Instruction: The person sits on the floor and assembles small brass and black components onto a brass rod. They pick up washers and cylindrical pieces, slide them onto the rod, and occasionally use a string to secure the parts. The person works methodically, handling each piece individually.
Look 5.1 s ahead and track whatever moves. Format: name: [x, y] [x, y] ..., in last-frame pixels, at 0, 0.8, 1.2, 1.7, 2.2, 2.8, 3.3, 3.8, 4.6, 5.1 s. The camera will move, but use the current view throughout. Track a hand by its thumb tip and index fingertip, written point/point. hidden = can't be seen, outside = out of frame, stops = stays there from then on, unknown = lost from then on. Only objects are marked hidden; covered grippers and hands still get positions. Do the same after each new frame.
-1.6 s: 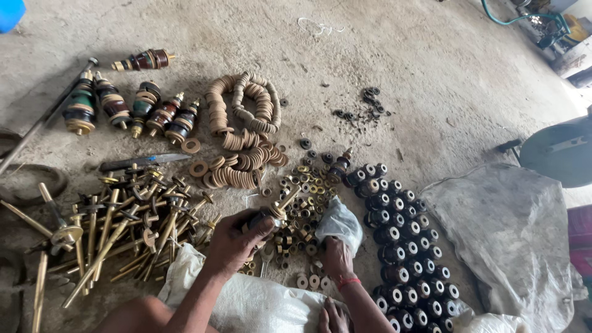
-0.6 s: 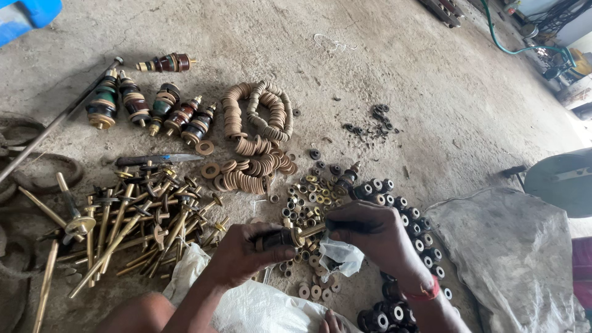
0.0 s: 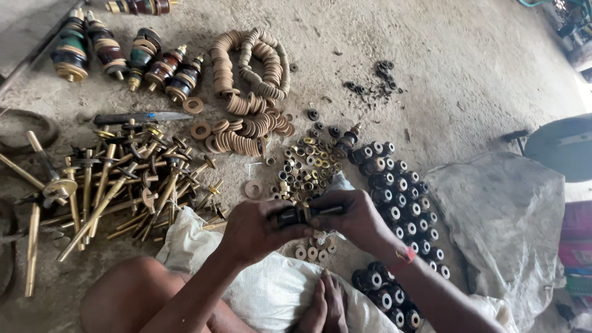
brass rod assembly with dark ceramic insulators: [294, 216] [232, 170] [263, 177] [266, 180] [256, 181] [260, 187] [264, 184] [266, 186] [272, 188] [266, 181]
small black sealing ring: [314, 213] [234, 141] [275, 168] [274, 169] [265, 165] hidden hidden hidden hidden hidden
small brass washer: hidden hidden [306, 154] [279, 162] [268, 159] [276, 166] [281, 172] [282, 174] [286, 176] hidden
brass hex nut: hidden hidden hidden hidden hidden [291, 151] [296, 158] [297, 158] [299, 164] [288, 161]
left hand: [309, 235]/[292, 215] [225, 157]/[234, 168] [263, 186]/[266, 186] [256, 187]/[265, 187] [250, 178]/[259, 178] [258, 186]/[267, 194] [263, 194]/[268, 186] [263, 192]/[271, 191] [267, 197]/[274, 189] [261, 196]/[268, 182]
right hand: [315, 221]/[312, 205] [295, 203]/[300, 196] [320, 160]/[312, 154] [297, 170]/[284, 166] [259, 207]/[260, 199] [292, 154]/[294, 140] [300, 157]/[301, 149] [306, 162]/[303, 150] [309, 164]/[308, 153] [301, 167]/[306, 144]

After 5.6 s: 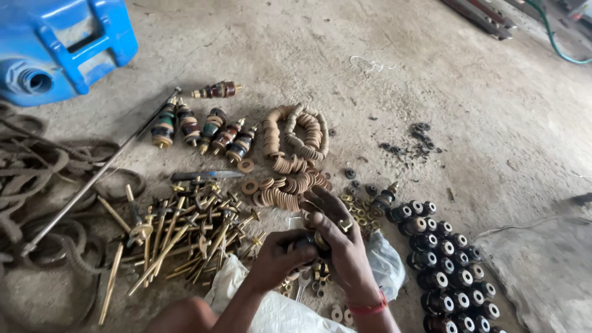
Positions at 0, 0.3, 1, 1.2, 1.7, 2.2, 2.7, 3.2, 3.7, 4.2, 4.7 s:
brass rod assembly with dark ceramic insulators: [316, 242] [318, 236] [219, 115] stops
long brass rod with flange: hidden hidden hidden hidden hidden [297, 241] [348, 254] [285, 186] [306, 212] [322, 225] [318, 231]
flat brown cork washer: hidden hidden [290, 240] [290, 240] [290, 240] [290, 240] [290, 240] [290, 240] [321, 239] [369, 203] [315, 257]
left hand: [308, 240]/[315, 233] [309, 230]/[311, 227] [182, 146]/[177, 141] [185, 228]/[177, 212] [181, 216]/[173, 196] [272, 213]/[266, 200] [323, 251]/[319, 267] [274, 206]/[287, 215] [291, 218]/[292, 237] [305, 228]/[304, 251] [282, 222]/[324, 225]
right hand: [327, 222]/[330, 190] [324, 212]/[319, 193] [345, 253]/[341, 243] [339, 254]/[335, 244] [344, 259]/[336, 249] [339, 253]/[320, 248] [388, 238]/[378, 226] [325, 277]/[325, 274] [326, 226]/[321, 223] [369, 212]/[370, 184] [419, 285]/[421, 284]

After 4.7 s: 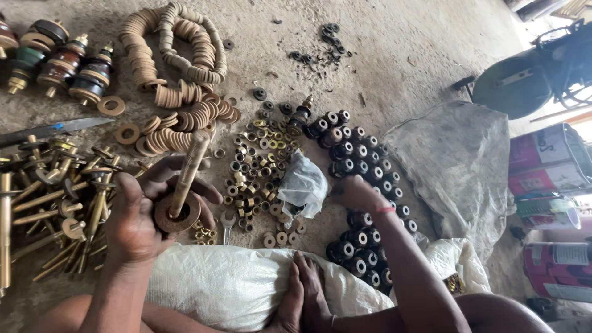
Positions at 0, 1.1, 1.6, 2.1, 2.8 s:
long brass rod with flange: [188, 176] [252, 175] [190, 174] [86, 132] [196, 152]
dark notched ceramic collar: hidden [293, 137] [170, 213] [113, 194] [170, 200]
black cylindrical ceramic insulator: hidden [326, 130] [345, 0] [210, 163] [248, 145]
tan cork washer: hidden hidden hidden [202, 139] [227, 98]
left hand: [120, 177]/[198, 166] [224, 199]/[226, 223] [121, 190]/[195, 172] [82, 167]/[123, 173] [165, 172]/[187, 197]
right hand: [328, 197]/[330, 195] [314, 157]/[306, 119] [281, 47]/[268, 9] [206, 145]/[212, 139] [240, 119]/[235, 89]

